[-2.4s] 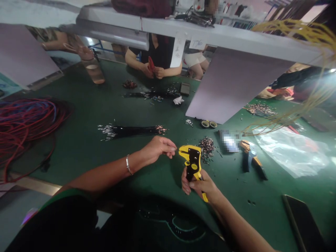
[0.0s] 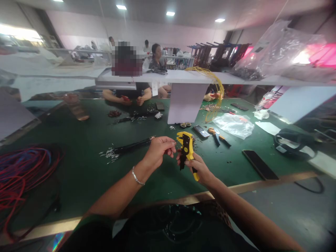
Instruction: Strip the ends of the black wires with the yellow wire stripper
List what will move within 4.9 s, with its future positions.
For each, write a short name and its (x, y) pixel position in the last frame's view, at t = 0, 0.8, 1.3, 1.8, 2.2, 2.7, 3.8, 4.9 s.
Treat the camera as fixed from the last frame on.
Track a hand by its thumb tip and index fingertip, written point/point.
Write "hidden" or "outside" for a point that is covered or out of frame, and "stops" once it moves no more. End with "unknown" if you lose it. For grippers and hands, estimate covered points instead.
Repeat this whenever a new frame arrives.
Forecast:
yellow and black wire stripper: (187, 147) (188, 142) (190, 143) (191, 141) (189, 143) (187, 147) (182, 158) (181, 155)
short black wire: (175, 143) (180, 137) (182, 140) (182, 142) (184, 144) (183, 145) hidden hidden
left hand: (177, 144)/(176, 145) (180, 137)/(179, 139) (182, 139)/(181, 141) (182, 142)/(182, 144) (184, 144)/(184, 146) (185, 145)/(185, 148) (183, 150)/(178, 154) (183, 152)/(179, 154)
right hand: (186, 163)/(180, 153) (189, 157)/(182, 148) (191, 156)/(184, 149) (190, 152)/(185, 146) (187, 155)/(184, 150) (186, 158)/(183, 151) (188, 164)/(182, 153) (187, 162)/(185, 158)

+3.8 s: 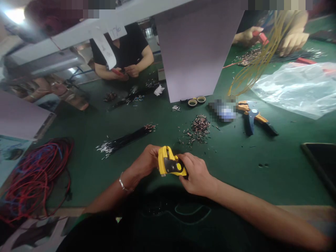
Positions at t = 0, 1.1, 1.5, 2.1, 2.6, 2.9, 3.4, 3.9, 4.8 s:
yellow and black wire stripper: (175, 165) (176, 158) (178, 152) (180, 147) (181, 147) (182, 146) (182, 146) (182, 147) (187, 140)
short black wire: hidden hidden (167, 149) (175, 150) (176, 149) (177, 150) (177, 151) (177, 153) (176, 146)
left hand: (171, 159)/(165, 165) (173, 160)/(167, 162) (175, 156)/(171, 158) (176, 152)/(174, 152) (176, 152)/(175, 150) (177, 152)/(175, 151) (178, 153)/(176, 152) (178, 154)/(175, 153) (176, 149)/(177, 149)
right hand: (182, 174)/(175, 159) (183, 167)/(181, 163) (184, 164)/(184, 161) (182, 164)/(180, 159) (185, 164)/(181, 157) (185, 163)/(183, 157) (186, 163)/(182, 158) (188, 164)/(183, 159) (189, 160)/(185, 151)

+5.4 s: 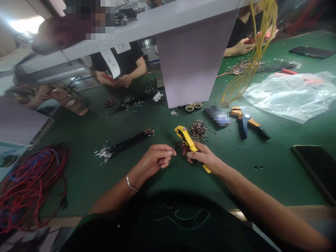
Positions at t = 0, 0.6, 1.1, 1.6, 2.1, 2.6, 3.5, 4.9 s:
yellow and black wire stripper: (189, 142) (176, 161) (180, 159) (180, 159) (180, 159) (180, 159) (188, 143) (179, 159)
short black wire: (174, 151) (170, 150) (180, 155) (182, 158) (182, 161) (181, 157) (166, 145) hidden
left hand: (173, 155)/(175, 155) (170, 150)/(172, 154) (175, 160)/(180, 158) (181, 160)/(179, 169) (182, 164)/(180, 171) (179, 160)/(177, 168) (165, 147)/(167, 152) (176, 164)/(172, 169)
right hand: (188, 154)/(184, 149) (182, 164)/(183, 160) (184, 159)/(182, 159) (188, 159)/(185, 160) (187, 160)/(183, 162) (187, 156)/(184, 158) (192, 148)/(186, 148) (187, 171)/(179, 156)

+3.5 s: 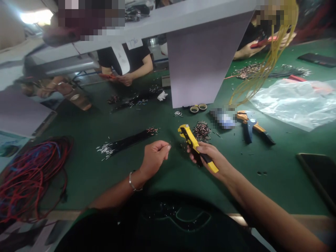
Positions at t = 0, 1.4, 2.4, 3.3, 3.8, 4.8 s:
yellow and black wire stripper: (194, 144) (184, 159) (186, 167) (184, 164) (198, 142) (201, 138)
short black wire: (170, 145) hidden hidden hidden (179, 153) (181, 154)
left hand: (169, 147)/(170, 152) (180, 164)/(175, 169) (187, 169)/(173, 174) (183, 162)/(173, 169) (180, 157)/(179, 159) (181, 157)/(180, 159)
right hand: (196, 149)/(190, 148) (190, 172)/(183, 156) (190, 174)/(184, 165) (190, 170)/(183, 163) (194, 157)/(192, 150) (201, 160)/(191, 147)

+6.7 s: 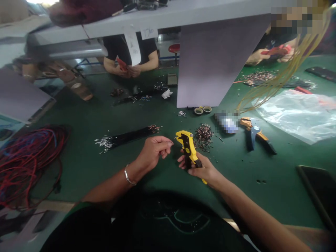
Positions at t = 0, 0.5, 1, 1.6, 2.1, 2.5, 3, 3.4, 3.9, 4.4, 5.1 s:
yellow and black wire stripper: (188, 148) (187, 149) (183, 161) (183, 166) (183, 166) (183, 164) (184, 156) (185, 152) (199, 145) (197, 142) (213, 138)
short black wire: (173, 142) (176, 150) hidden hidden hidden hidden hidden (177, 145) (183, 148) (180, 143) (187, 155)
left hand: (172, 144)/(172, 144) (177, 152)/(176, 154) (179, 158)/(177, 163) (184, 161)/(179, 166) (185, 162)/(181, 167) (186, 157)/(180, 165) (178, 159)/(179, 159) (178, 155)/(180, 155) (183, 149)/(183, 150) (178, 145)/(179, 144) (186, 157)/(187, 157)
right hand: (188, 172)/(183, 152) (185, 175)/(181, 159) (189, 177)/(185, 155) (191, 178)/(187, 160) (190, 176)/(187, 163) (190, 175)/(186, 164) (188, 170)/(186, 162) (190, 166)/(188, 161) (194, 160)/(194, 153) (197, 166)/(191, 153) (207, 166)/(198, 148)

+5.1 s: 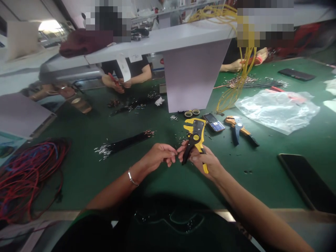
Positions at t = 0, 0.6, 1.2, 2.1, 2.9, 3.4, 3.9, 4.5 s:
yellow and black wire stripper: (196, 135) (194, 136) (183, 147) (179, 154) (180, 155) (180, 155) stops
short black wire: (177, 153) (176, 154) (163, 143) (162, 146) (161, 148) stops
left hand: (177, 155)/(178, 155) (177, 157)/(177, 157) (163, 144)/(163, 142) (163, 148)/(163, 147) stops
right hand: (194, 159)/(185, 145) (193, 161)/(185, 146) (186, 170)/(177, 157) (185, 177)/(173, 165) (184, 179)/(173, 167) (184, 178)/(174, 167) (185, 179)/(173, 168) (183, 179)/(177, 170)

